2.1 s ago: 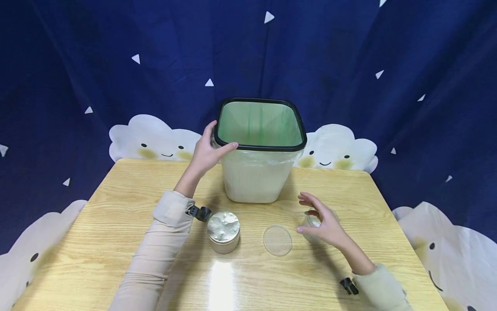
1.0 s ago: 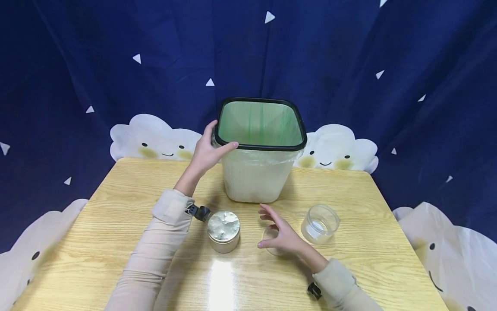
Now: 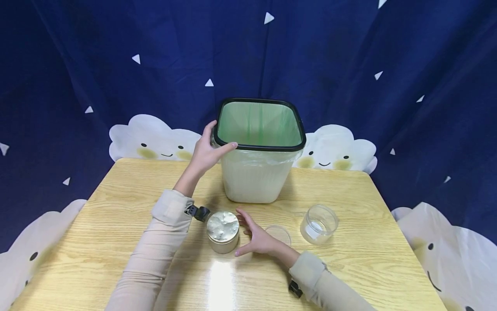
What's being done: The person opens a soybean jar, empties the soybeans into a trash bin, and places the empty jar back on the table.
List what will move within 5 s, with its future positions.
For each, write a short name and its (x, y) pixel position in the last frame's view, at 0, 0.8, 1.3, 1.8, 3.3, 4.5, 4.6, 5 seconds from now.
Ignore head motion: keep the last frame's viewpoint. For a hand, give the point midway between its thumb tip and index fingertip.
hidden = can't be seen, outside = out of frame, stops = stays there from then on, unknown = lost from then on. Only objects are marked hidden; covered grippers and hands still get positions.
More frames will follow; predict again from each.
clear plastic soybean jar: (224, 238) (224, 238) (224, 238) (229, 236) (257, 225) (264, 225) stops
round silver metal lid: (222, 226) (222, 226) (222, 227) (228, 223) (254, 215) (255, 222) stops
right hand: (238, 229) (229, 230) (225, 232) (230, 228) (256, 219) (261, 224) stops

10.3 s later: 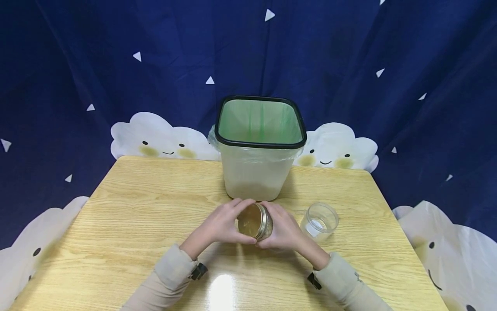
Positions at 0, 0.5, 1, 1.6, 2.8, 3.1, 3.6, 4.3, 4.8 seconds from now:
round silver metal lid: (252, 221) (253, 221) (252, 223) (252, 222) (251, 219) (253, 222) (252, 223) (237, 215) (218, 226)
left hand: (258, 221) (258, 224) (260, 224) (260, 221) (257, 219) (260, 224) (258, 223) (244, 217) (225, 226)

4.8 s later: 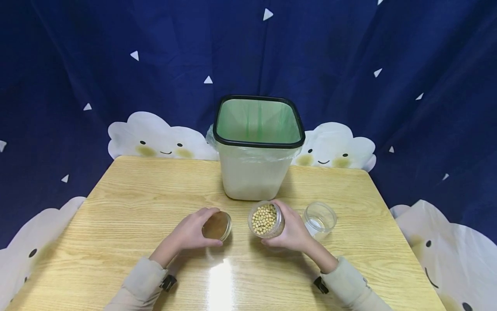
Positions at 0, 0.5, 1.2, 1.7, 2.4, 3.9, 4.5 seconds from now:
clear plastic soybean jar: (267, 220) (267, 220) (269, 220) (270, 219) (269, 219) (301, 189) (317, 154)
round silver metal lid: (217, 226) (208, 231) stops
left hand: (223, 226) (213, 231) (213, 206) (213, 175) (216, 134) (224, 127) (224, 127)
right hand: (267, 221) (268, 222) (270, 222) (271, 221) (270, 220) (300, 188) (315, 151)

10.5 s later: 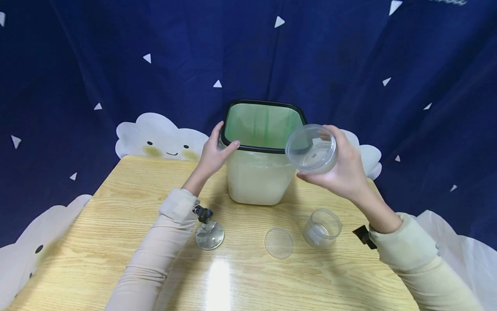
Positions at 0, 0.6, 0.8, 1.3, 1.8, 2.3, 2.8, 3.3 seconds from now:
clear plastic soybean jar: (312, 151) (299, 174) (292, 184) (277, 199) (262, 212) (246, 224) (242, 232) (245, 233)
right hand: (313, 151) (300, 176) (292, 184) (276, 199) (262, 211) (247, 223) (242, 227) (247, 230)

